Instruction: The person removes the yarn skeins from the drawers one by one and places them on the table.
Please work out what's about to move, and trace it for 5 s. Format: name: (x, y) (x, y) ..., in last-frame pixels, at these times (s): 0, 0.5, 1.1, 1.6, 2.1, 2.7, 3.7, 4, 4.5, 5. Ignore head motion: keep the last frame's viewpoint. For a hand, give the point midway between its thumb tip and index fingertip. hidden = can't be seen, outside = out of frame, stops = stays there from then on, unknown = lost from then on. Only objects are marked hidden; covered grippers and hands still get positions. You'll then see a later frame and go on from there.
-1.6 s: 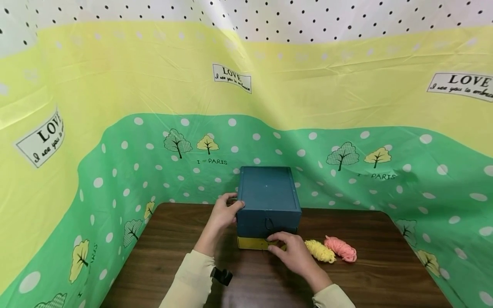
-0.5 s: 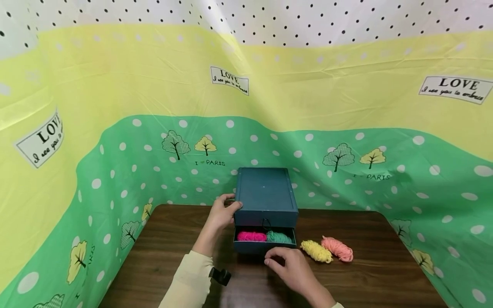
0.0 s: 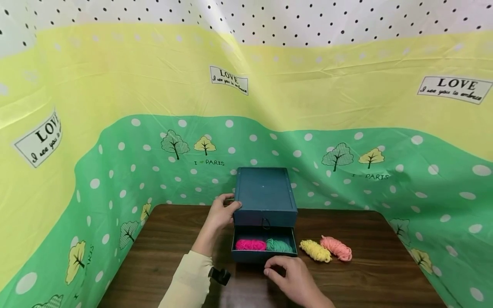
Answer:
green yarn skein: (280, 246) (280, 252) (276, 252) (276, 252) (276, 252) (276, 252) (274, 249) (276, 248) (278, 244) (289, 238)
right hand: (272, 273) (272, 280) (278, 275) (284, 257) (282, 250) (277, 252) (273, 250) (276, 247) (277, 239) (289, 232)

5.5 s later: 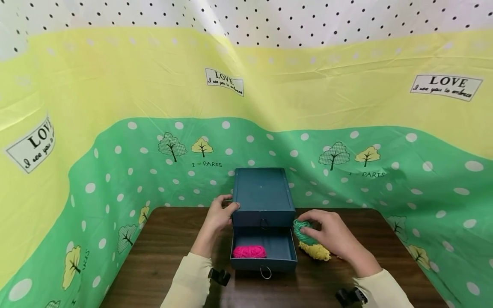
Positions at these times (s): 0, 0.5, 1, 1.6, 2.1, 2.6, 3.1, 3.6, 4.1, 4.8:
green yarn skein: (306, 233) (326, 230) (340, 234) (355, 239) (361, 248) (357, 246) (356, 246) (356, 247) stops
right hand: (307, 228) (328, 224) (342, 227) (356, 232) (362, 240) (359, 239) (361, 239) (364, 238) (350, 229) (326, 223)

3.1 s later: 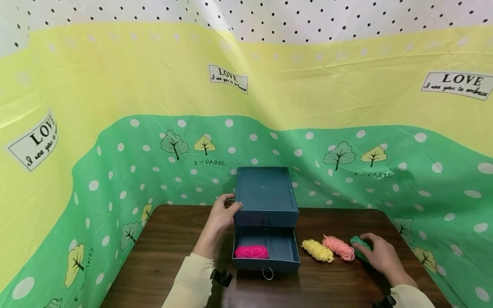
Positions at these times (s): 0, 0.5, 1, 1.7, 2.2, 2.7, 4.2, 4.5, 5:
right hand: (366, 241) (369, 240) (355, 230) (330, 224) (311, 227) (296, 232) (267, 249) (264, 250) (263, 253)

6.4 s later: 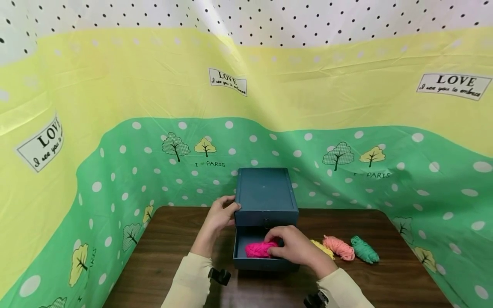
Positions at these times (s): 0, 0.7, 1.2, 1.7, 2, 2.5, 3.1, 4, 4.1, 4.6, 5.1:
hot pink yarn skein: (262, 250) (271, 245) (280, 241) (290, 238) (298, 238) (308, 240) (313, 248) (314, 262) (314, 263) (314, 263) (314, 267)
right hand: (273, 250) (284, 244) (294, 240) (305, 239) (313, 239) (324, 241) (328, 251) (327, 266) (328, 267) (328, 269) (328, 264)

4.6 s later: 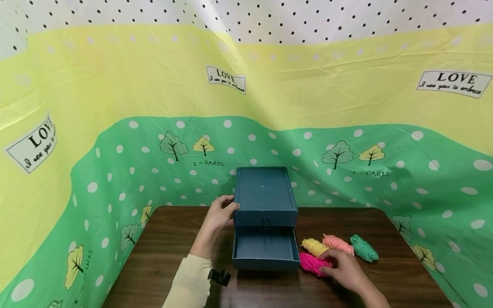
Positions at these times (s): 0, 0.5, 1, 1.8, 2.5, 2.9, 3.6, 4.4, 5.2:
right hand: (328, 268) (328, 264) (319, 261) (305, 257) (289, 267) (282, 274) (272, 280) (270, 286) (270, 273)

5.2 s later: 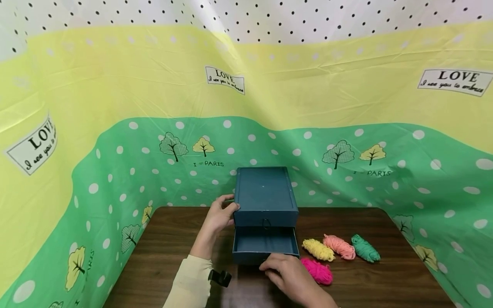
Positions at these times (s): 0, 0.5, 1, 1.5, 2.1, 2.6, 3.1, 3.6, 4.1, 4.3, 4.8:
blue drawer with loop pull: (266, 246) (266, 242) (265, 237) (265, 233) stops
yellow drawer with loop pull: hidden hidden (261, 245) (261, 245) (261, 245) (261, 245) (261, 245) (263, 244) (264, 251) (263, 254) (264, 259)
right hand: (270, 274) (271, 261) (271, 252) (271, 243) (279, 243) (277, 252) (273, 255) (273, 256) (274, 263) (274, 270) (273, 283)

